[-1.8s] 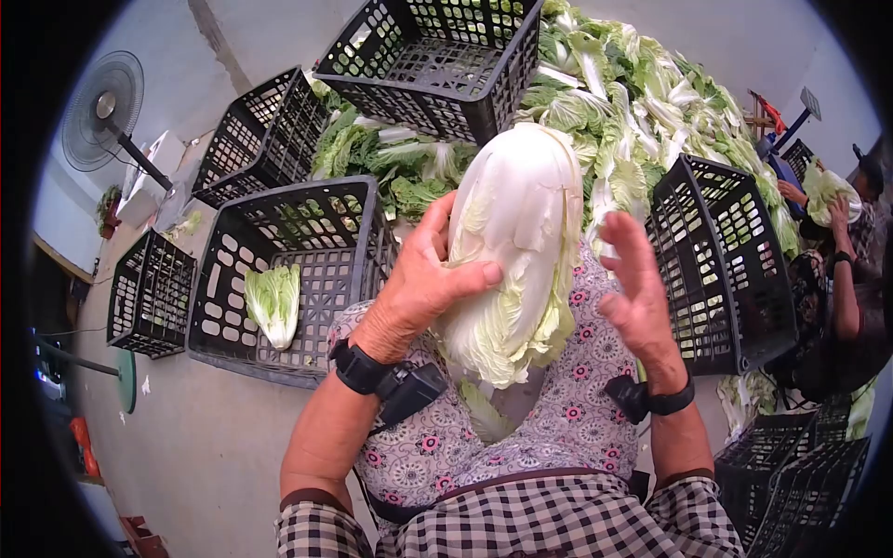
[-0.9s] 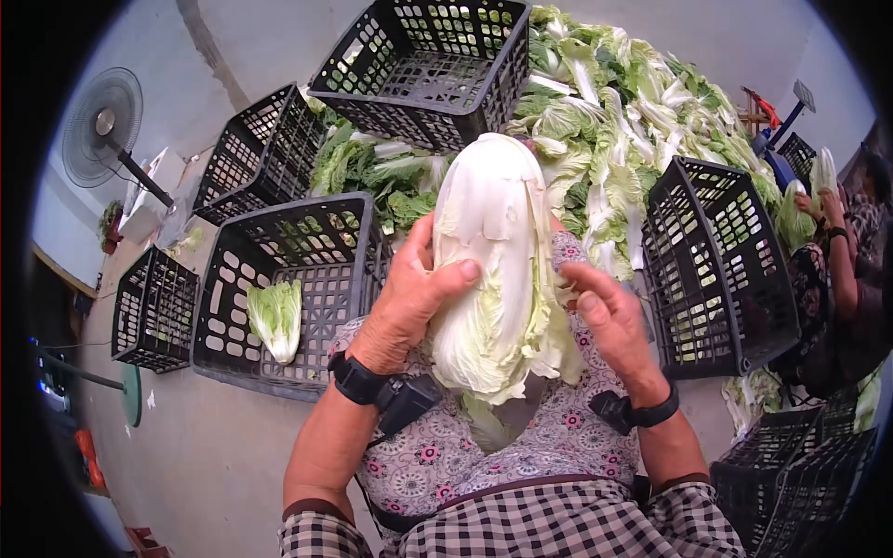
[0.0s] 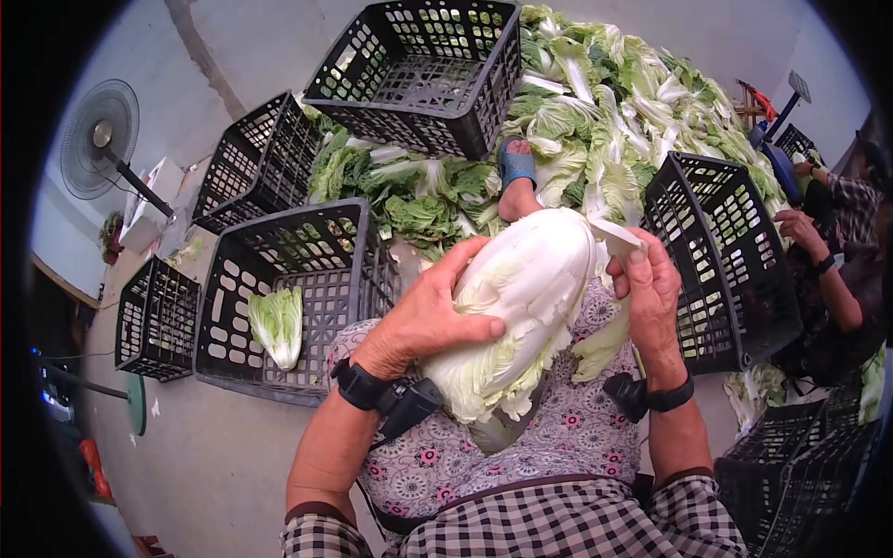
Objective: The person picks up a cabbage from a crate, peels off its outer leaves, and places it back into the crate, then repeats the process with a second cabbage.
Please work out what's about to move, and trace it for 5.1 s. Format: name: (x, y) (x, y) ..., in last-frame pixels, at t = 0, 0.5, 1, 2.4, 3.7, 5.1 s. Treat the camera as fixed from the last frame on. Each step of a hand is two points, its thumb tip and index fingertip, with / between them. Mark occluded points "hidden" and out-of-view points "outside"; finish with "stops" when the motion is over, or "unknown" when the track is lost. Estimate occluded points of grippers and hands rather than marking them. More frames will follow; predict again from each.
large pale napa cabbage: (513, 310) (518, 315) (514, 302) (754, 208) (738, 235) hidden
long pale cabbage leaf: (614, 307) (649, 296) hidden hidden hidden hidden
left hand: (506, 326)/(493, 245) (507, 341)/(500, 250) (503, 326)/(492, 238) (504, 310)/(512, 257) (515, 318)/(523, 277) (256, 261)/(258, 257)
right hand: (634, 248)/(616, 234) (676, 240)/(663, 238) (607, 277)/(575, 229) (747, 236)/(757, 217) (747, 253)/(759, 225) (749, 237)/(750, 226)

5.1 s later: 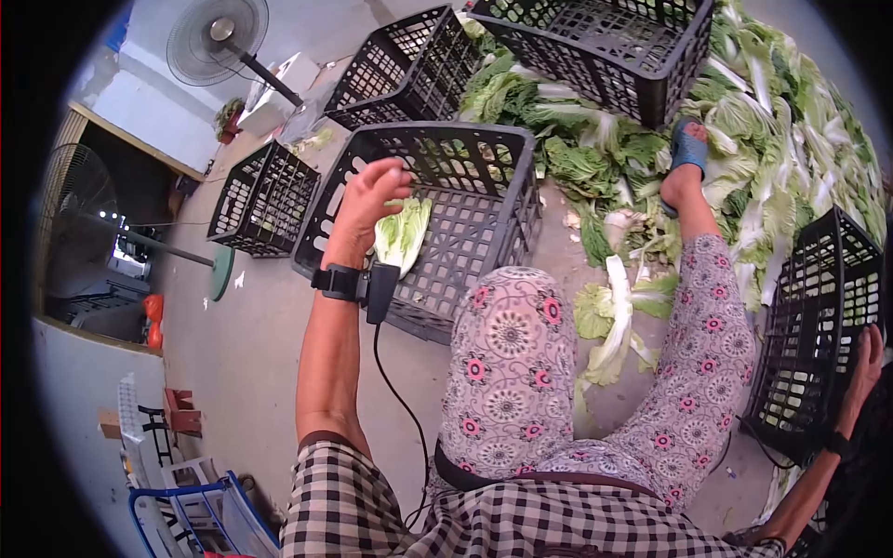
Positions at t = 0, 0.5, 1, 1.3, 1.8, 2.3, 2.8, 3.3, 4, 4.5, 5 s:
small leafy green cabbage: (403, 234) (403, 234) (405, 231) (412, 205) (630, 214) (707, 323) (658, 314) (638, 331) (658, 321) (653, 324) (651, 312)
left hand: (398, 169)/(400, 164) (381, 194)/(375, 201) (412, 244)/(407, 249) (400, 197)/(410, 201) (614, 199)/(620, 193) (732, 355)/(719, 225) (666, 286)/(648, 222) (667, 259)/(649, 219) (670, 275)/(648, 211) (665, 265)/(646, 213) (661, 253)/(643, 208)
right hand: (869, 337)/(872, 326) (777, 307)/(781, 291) (729, 290)/(738, 280) (743, 323)/(747, 306) (707, 324)/(762, 248) (712, 346)/(719, 314) (690, 317)/(714, 267) (676, 372)/(705, 302) (711, 350)/(738, 307) (736, 341)/(752, 312) (728, 345)/(743, 324)

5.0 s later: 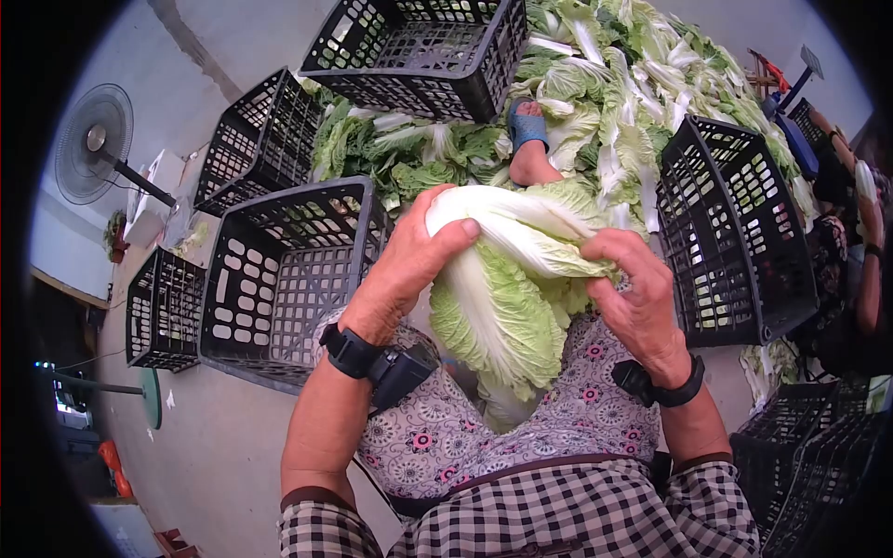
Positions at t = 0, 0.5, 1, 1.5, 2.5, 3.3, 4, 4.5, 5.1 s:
small leafy green cabbage: (505, 279) (501, 277) (500, 268) (515, 266) (546, 240) (526, 265) (541, 265) (548, 285) (552, 256)
left hand: (477, 221)/(462, 192) (471, 219)/(454, 187) (465, 214)/(449, 184) (457, 203)/(454, 184) (405, 185)/(474, 188) (404, 195)/(454, 197) (450, 196)/(492, 207) (472, 208)/(500, 219) (492, 218)/(484, 200)
right hand: (593, 274)/(594, 248) (578, 289)/(587, 260) (571, 293)/(576, 240) (555, 334)/(553, 251) (507, 454)/(513, 340) (538, 366)/(520, 278) (578, 241)/(584, 213) (643, 251)/(613, 207) (554, 369)/(544, 240)

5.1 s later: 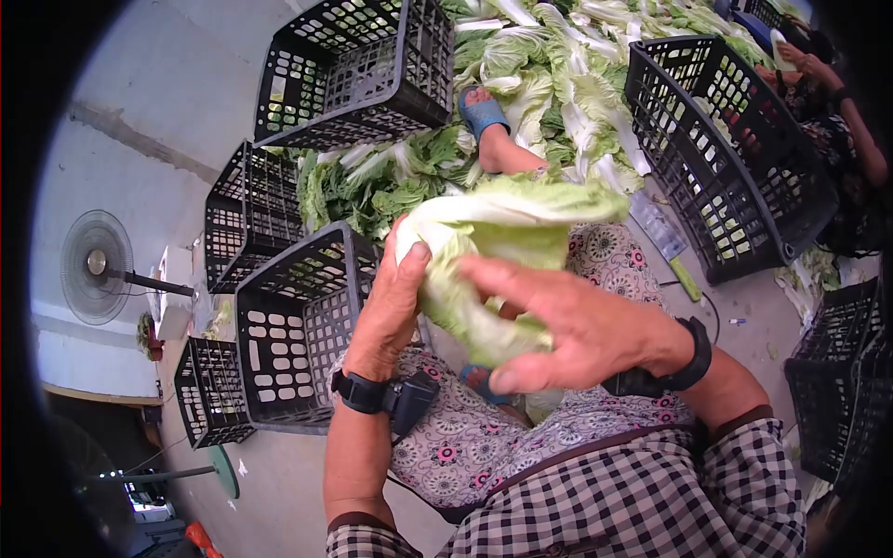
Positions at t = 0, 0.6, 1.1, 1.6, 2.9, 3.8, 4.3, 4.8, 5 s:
small leafy green cabbage: (491, 258) (493, 309) (502, 321) (546, 306) (529, 338) (551, 296) (534, 298) (527, 281) (531, 277)
left hand: (425, 240)/(430, 216) (427, 242)/(464, 233) (437, 249)/(467, 239) (485, 291)/(474, 234) (498, 329)/(488, 241) (506, 345)/(483, 232) (477, 304)/(467, 234) (502, 316)/(482, 234) (499, 307)/(479, 248)
right hand: (500, 382)/(459, 253) (576, 229)/(529, 182) (533, 282)/(510, 236) (566, 226)/(557, 218) (520, 271)/(525, 259) (547, 238)/(520, 231) (527, 222)/(508, 246) (540, 198)/(521, 217) (547, 199)/(521, 221)

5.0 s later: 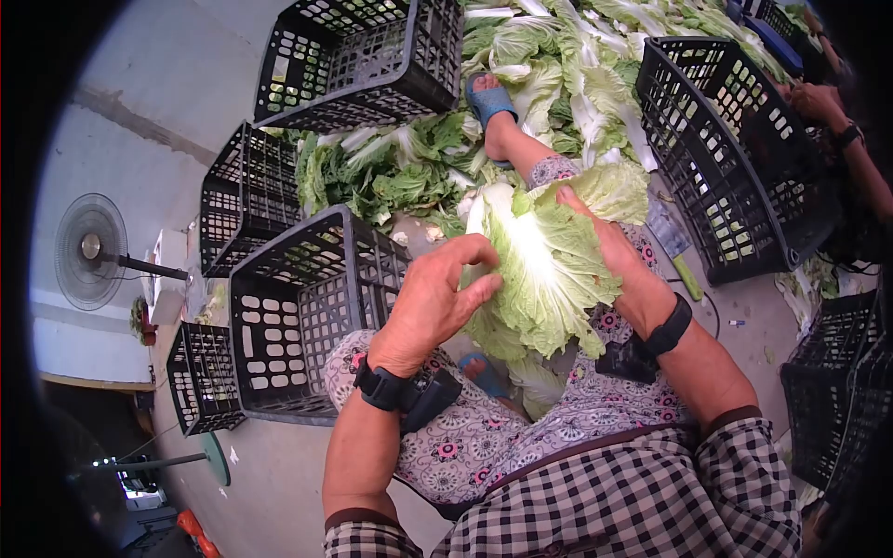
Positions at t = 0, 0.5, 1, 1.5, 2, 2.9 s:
small leafy green cabbage: (541, 268) (539, 266) (540, 281) (525, 297) (534, 259) (522, 253)
broad green cabbage leaf: hidden (539, 270) (475, 281) (451, 165) hidden hidden
left hand: (508, 298)/(489, 236) (495, 287)/(474, 285) (414, 229)/(429, 229) (465, 249)/(426, 189) (495, 278)/(495, 228) (466, 254)/(458, 218)
right hand: (561, 188)/(532, 210) (560, 190)/(535, 206) (545, 212)/(526, 228) (534, 212)/(508, 224) (569, 173)/(533, 182) (557, 158)/(519, 168)

